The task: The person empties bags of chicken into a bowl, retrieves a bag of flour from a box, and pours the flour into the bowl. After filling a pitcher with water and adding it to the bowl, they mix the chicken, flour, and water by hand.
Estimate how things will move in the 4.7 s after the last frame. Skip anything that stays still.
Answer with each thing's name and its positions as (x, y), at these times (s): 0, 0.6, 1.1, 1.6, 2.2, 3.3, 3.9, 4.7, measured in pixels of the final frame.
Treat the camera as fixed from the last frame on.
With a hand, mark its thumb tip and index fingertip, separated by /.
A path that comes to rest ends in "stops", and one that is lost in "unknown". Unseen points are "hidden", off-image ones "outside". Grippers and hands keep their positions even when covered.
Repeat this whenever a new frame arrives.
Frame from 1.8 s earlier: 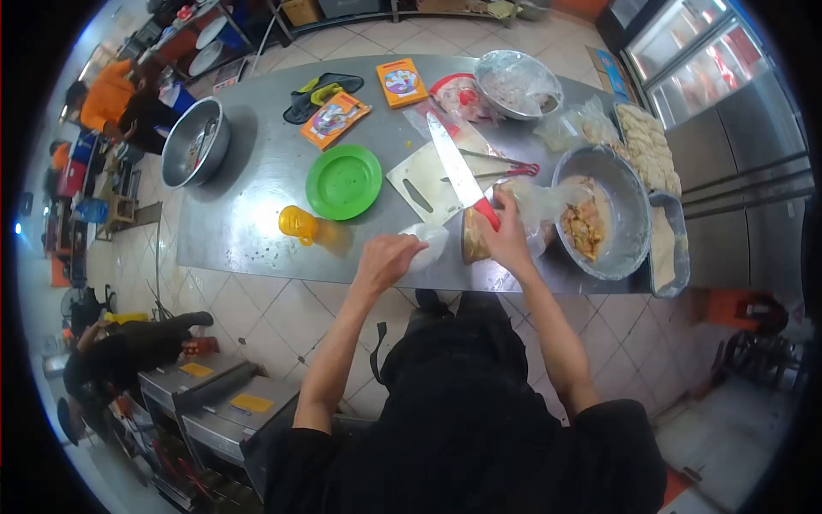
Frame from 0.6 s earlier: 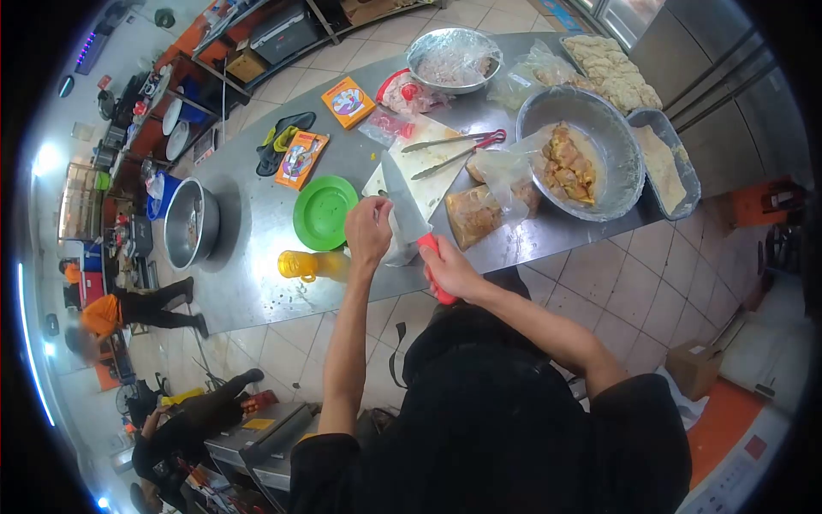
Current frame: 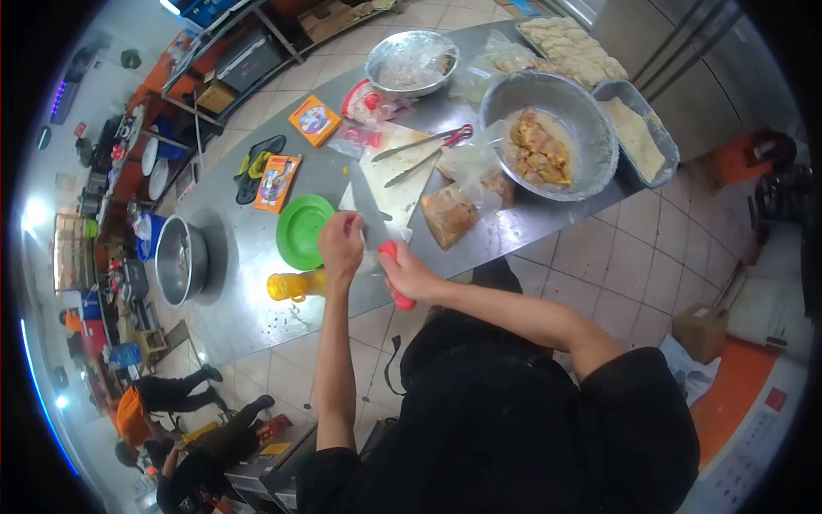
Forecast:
red-handled knife: (378, 234) (385, 267) (382, 207) (371, 191) (373, 198) stops
plastic bag of white flour: (384, 244) (385, 241) (371, 250) (376, 249) (395, 229) (621, 109) (620, 102) (615, 89)
left hand: (361, 215)/(358, 215) (355, 215)/(352, 214) (324, 238)/(330, 231) (363, 251)/(345, 252) (404, 237)/(378, 266) (587, 69)/(575, 81) (580, 81)/(575, 91) (572, 76)/(569, 85)
right hand: (380, 251)/(385, 252) (391, 278)/(397, 277) (396, 225)/(399, 205) (401, 213)/(391, 194) (487, 262)/(477, 259) (627, 132)/(639, 104) (633, 110)/(637, 88) (635, 88)/(633, 74)

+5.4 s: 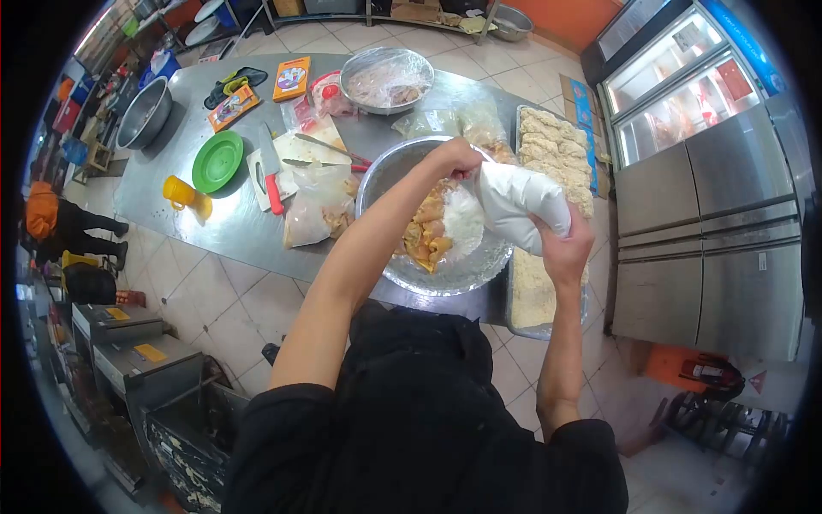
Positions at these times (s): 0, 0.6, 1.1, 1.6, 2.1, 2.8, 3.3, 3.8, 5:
plastic bag of white flour: (521, 203) (522, 197) (525, 201) (525, 213) (504, 262) (473, 206) (417, 223) (302, 397) (292, 474)
left hand: (487, 163)/(472, 167) (488, 149)/(476, 160) (485, 159)/(470, 159) (492, 150)/(476, 156) (537, 185)/(522, 183) (465, 225)/(450, 221) (368, 247)/(350, 245) (318, 422)/(310, 425) (297, 470)/(297, 473)
right hand: (533, 211)/(551, 196) (535, 205)/(554, 192) (535, 206)/(556, 194) (538, 223)/(557, 217) (476, 284)/(513, 264) (491, 219)/(440, 199) (473, 218)/(441, 203) (325, 363)/(324, 382) (282, 476)/(288, 481)

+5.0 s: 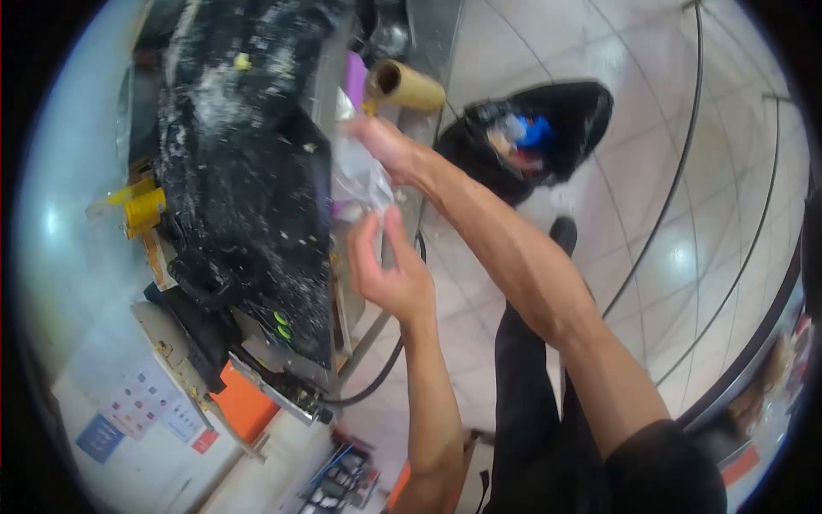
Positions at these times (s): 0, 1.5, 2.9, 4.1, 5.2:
left hand: (393, 211)/(379, 209) (516, 293)/(503, 280) unknown

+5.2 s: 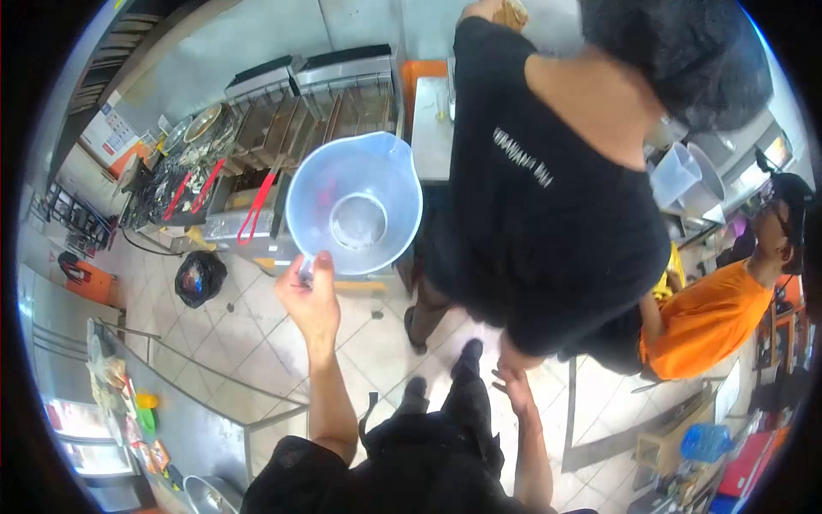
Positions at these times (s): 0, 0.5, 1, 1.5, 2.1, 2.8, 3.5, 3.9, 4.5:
translucent plastic pitcher: (356, 206) (483, 463) outside (560, 461) (679, 410) (726, 386) (753, 369) (742, 382) (727, 376)
large blue water jug: (708, 442) (708, 442) (708, 442) (708, 442) (708, 442) (708, 442) (711, 446) (706, 456) (714, 424)
left hand: (325, 245)/(328, 253) (428, 435)/(423, 416) outside/(536, 507) (545, 419)/(532, 413) (647, 387)/(637, 382) (638, 381)/(631, 382) (736, 352)/(732, 351) (725, 369)/(722, 367) (711, 379)/(708, 378)
right hand: (501, 361)/(499, 358) (505, 461)/(506, 446) outside outside (529, 509)/(526, 505) (692, 438)/(689, 440) (727, 445)/(727, 449) (716, 468)/(716, 472) (722, 400)/(723, 401)

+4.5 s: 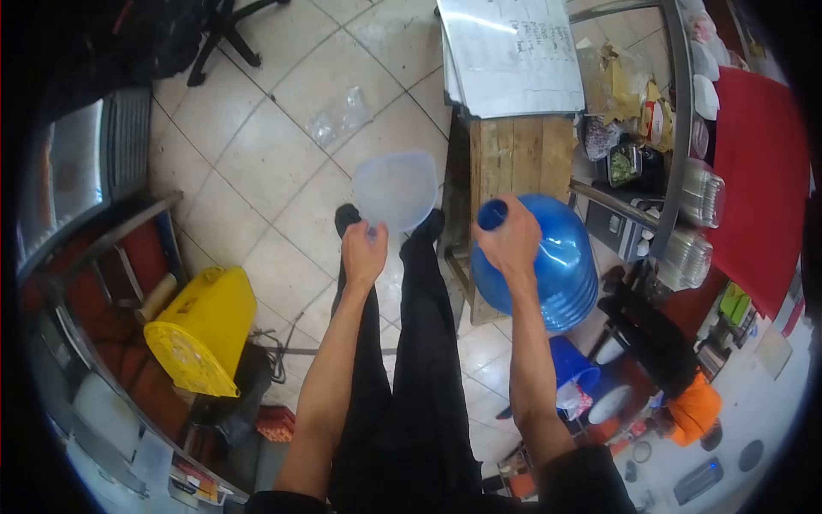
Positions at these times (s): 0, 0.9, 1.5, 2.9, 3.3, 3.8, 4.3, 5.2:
translucent plastic pitcher: (394, 191) (404, 177) (390, 177) (385, 178) (373, 176) (371, 177) (372, 173) (410, 219)
large blue water jug: (536, 262) (511, 239) (503, 240) (499, 230) (498, 229) (497, 229) (503, 232) (639, 315)
left hand: (382, 221)/(372, 230) (387, 197)/(382, 206) (370, 197)/(366, 207) (365, 198)/(363, 206) (355, 196)/(353, 204) (353, 196)/(351, 203) (355, 193)/(352, 203) (377, 248)/(374, 254)
right hand: (481, 219)/(494, 202) (426, 191)/(433, 180) (411, 192)/(418, 180) (401, 191)/(405, 184) (400, 192)/(405, 186) (402, 192)/(406, 184) (404, 191)/(407, 183) (594, 303)/(607, 285)

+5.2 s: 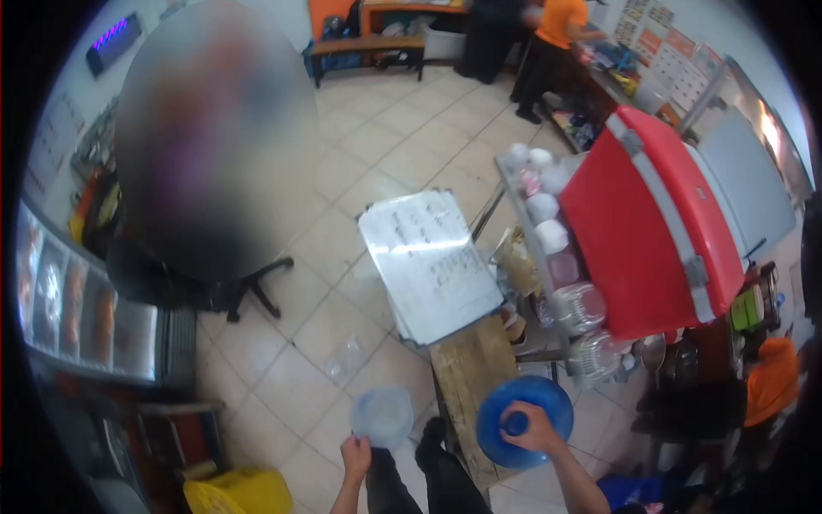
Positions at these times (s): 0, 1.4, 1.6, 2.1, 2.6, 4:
translucent plastic pitcher: (383, 416) (490, 494) outside outside hidden hidden
large blue water jug: (524, 420) (542, 483) stops
left hand: (364, 434)/(365, 439) outside outside unknown
right hand: (504, 429)/(506, 414) outside outside outside outside unknown

